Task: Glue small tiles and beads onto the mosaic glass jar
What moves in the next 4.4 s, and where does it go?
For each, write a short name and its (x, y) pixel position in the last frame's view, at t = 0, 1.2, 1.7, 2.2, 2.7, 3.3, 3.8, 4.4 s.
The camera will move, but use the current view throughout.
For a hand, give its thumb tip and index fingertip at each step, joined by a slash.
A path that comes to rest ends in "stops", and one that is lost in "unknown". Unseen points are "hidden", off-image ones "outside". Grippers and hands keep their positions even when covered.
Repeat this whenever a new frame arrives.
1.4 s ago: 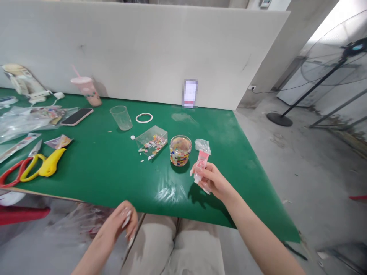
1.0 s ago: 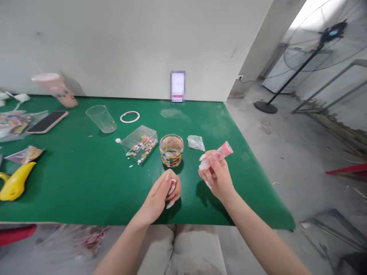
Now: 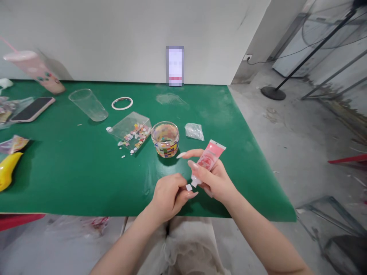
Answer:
pink glue tube: (207, 160) (207, 189) (202, 193) (213, 161) (207, 162) (210, 170) (210, 175) (211, 176)
right hand: (190, 162)/(181, 160) (183, 192)/(173, 181) (184, 188)/(170, 183) (192, 156)/(180, 162) (186, 163)/(176, 159) (188, 169)/(181, 171) (187, 174)/(183, 178) (187, 176)/(183, 181)

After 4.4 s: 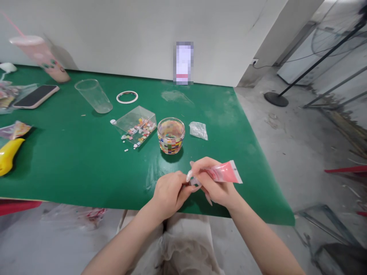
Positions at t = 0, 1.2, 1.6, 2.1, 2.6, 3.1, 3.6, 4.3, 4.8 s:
pink glue tube: (218, 173) (177, 177) stops
mosaic glass jar: (171, 136) (171, 136) (170, 137) (170, 136) (169, 138) (166, 140) (164, 145) (162, 151) (160, 153)
left hand: (195, 185)/(189, 189) (160, 183)/(154, 190) (153, 148)/(147, 156) (160, 142)/(155, 146) (159, 142)/(155, 150) (159, 139)/(154, 149) (161, 152)/(160, 135) (162, 156)/(162, 155) (163, 158)/(161, 154)
right hand: (194, 172)/(190, 176) (183, 163)/(199, 139) (157, 157)/(175, 119) (160, 151)/(171, 123) (160, 151)/(170, 124) (158, 153)/(170, 125) (159, 160)/(166, 128) (160, 166)/(164, 132) (160, 165)/(165, 132)

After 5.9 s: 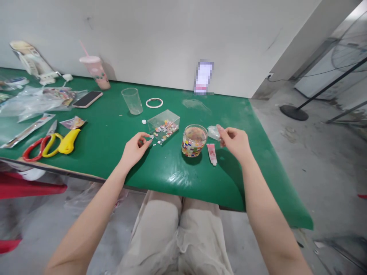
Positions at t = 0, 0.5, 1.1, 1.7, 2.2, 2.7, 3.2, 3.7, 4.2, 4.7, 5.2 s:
pink glue tube: (212, 154) (215, 152) (221, 149) (223, 151) (221, 153) (225, 159) (222, 162) (223, 164) (224, 181) (214, 178) (209, 172)
left hand: (152, 142)/(149, 139) (143, 135)/(143, 134) (221, 128)/(201, 141) (228, 133)/(208, 142) (229, 133)/(212, 149) (226, 145)/(214, 154) (218, 148)/(210, 156) (216, 149)/(209, 160) (227, 161)/(208, 172) (217, 169)/(215, 178) (209, 162)/(200, 171)
right hand: (213, 129)/(216, 139) (207, 150)/(218, 155) (218, 142)/(215, 153) (238, 131)/(224, 162) (224, 137)/(222, 163) (225, 139)/(228, 166) (222, 145)/(220, 167) (223, 142)/(226, 170) (222, 163)/(226, 187) (214, 154)/(219, 186) (209, 150)/(205, 175)

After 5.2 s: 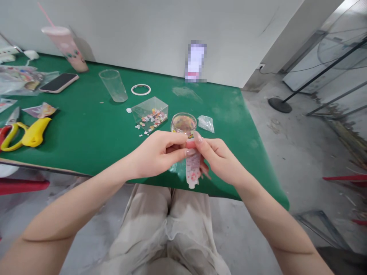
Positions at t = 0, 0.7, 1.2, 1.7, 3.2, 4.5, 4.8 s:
pink glue tube: (193, 163) (191, 178) (193, 174) (192, 178) (189, 159) (192, 159) (192, 160)
left hand: (195, 152)/(184, 162) (194, 163)/(204, 171) (193, 158)/(197, 168) (190, 162)/(198, 170) (135, 139)/(129, 139) (147, 138)/(141, 132) (150, 144)/(145, 139)
right hand: (194, 139)/(190, 166) (193, 154)/(205, 193) (188, 161)/(207, 188) (183, 171)/(205, 198) (187, 150)/(177, 159) (189, 151)/(181, 161) (188, 152)/(180, 162)

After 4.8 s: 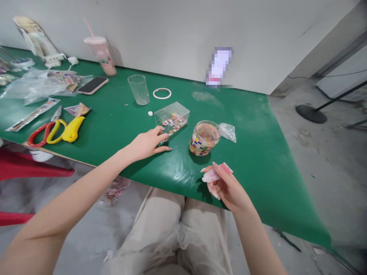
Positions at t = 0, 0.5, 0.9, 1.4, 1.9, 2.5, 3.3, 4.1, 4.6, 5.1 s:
pink glue tube: (217, 173) (217, 173) (218, 174) (218, 173) (218, 174) (202, 174) (201, 172) (207, 168) (208, 172) (209, 177)
small white square tile: hidden (166, 142) (166, 147) (167, 151) (171, 157) hidden hidden hidden hidden hidden
left hand: (170, 148)/(165, 143) (170, 151)/(166, 142) (170, 153)/(164, 146) (171, 154)/(166, 148) (176, 163)/(165, 156) (188, 171)/(174, 168) (194, 168)/(196, 154) (203, 169)/(209, 167) (211, 188)/(224, 181) (205, 187)/(216, 181)
right hand: (213, 164)/(202, 172) (215, 164)/(203, 172) (216, 165)/(204, 172) (216, 165)/(204, 172) (215, 165)/(204, 172) (196, 164)/(183, 175) (195, 159)/(191, 174) (199, 165)/(191, 170) unknown

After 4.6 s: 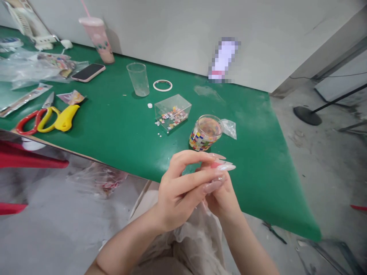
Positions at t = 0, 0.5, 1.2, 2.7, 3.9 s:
pink glue tube: (211, 166) (212, 171) (239, 184) (255, 181) (264, 188)
small white square tile: hidden hidden (183, 162) (210, 180) (216, 193)
left hand: (215, 182)/(229, 175) (210, 181)/(222, 175) (183, 156)/(186, 175) (213, 171)/(208, 192) (217, 181)/(215, 204)

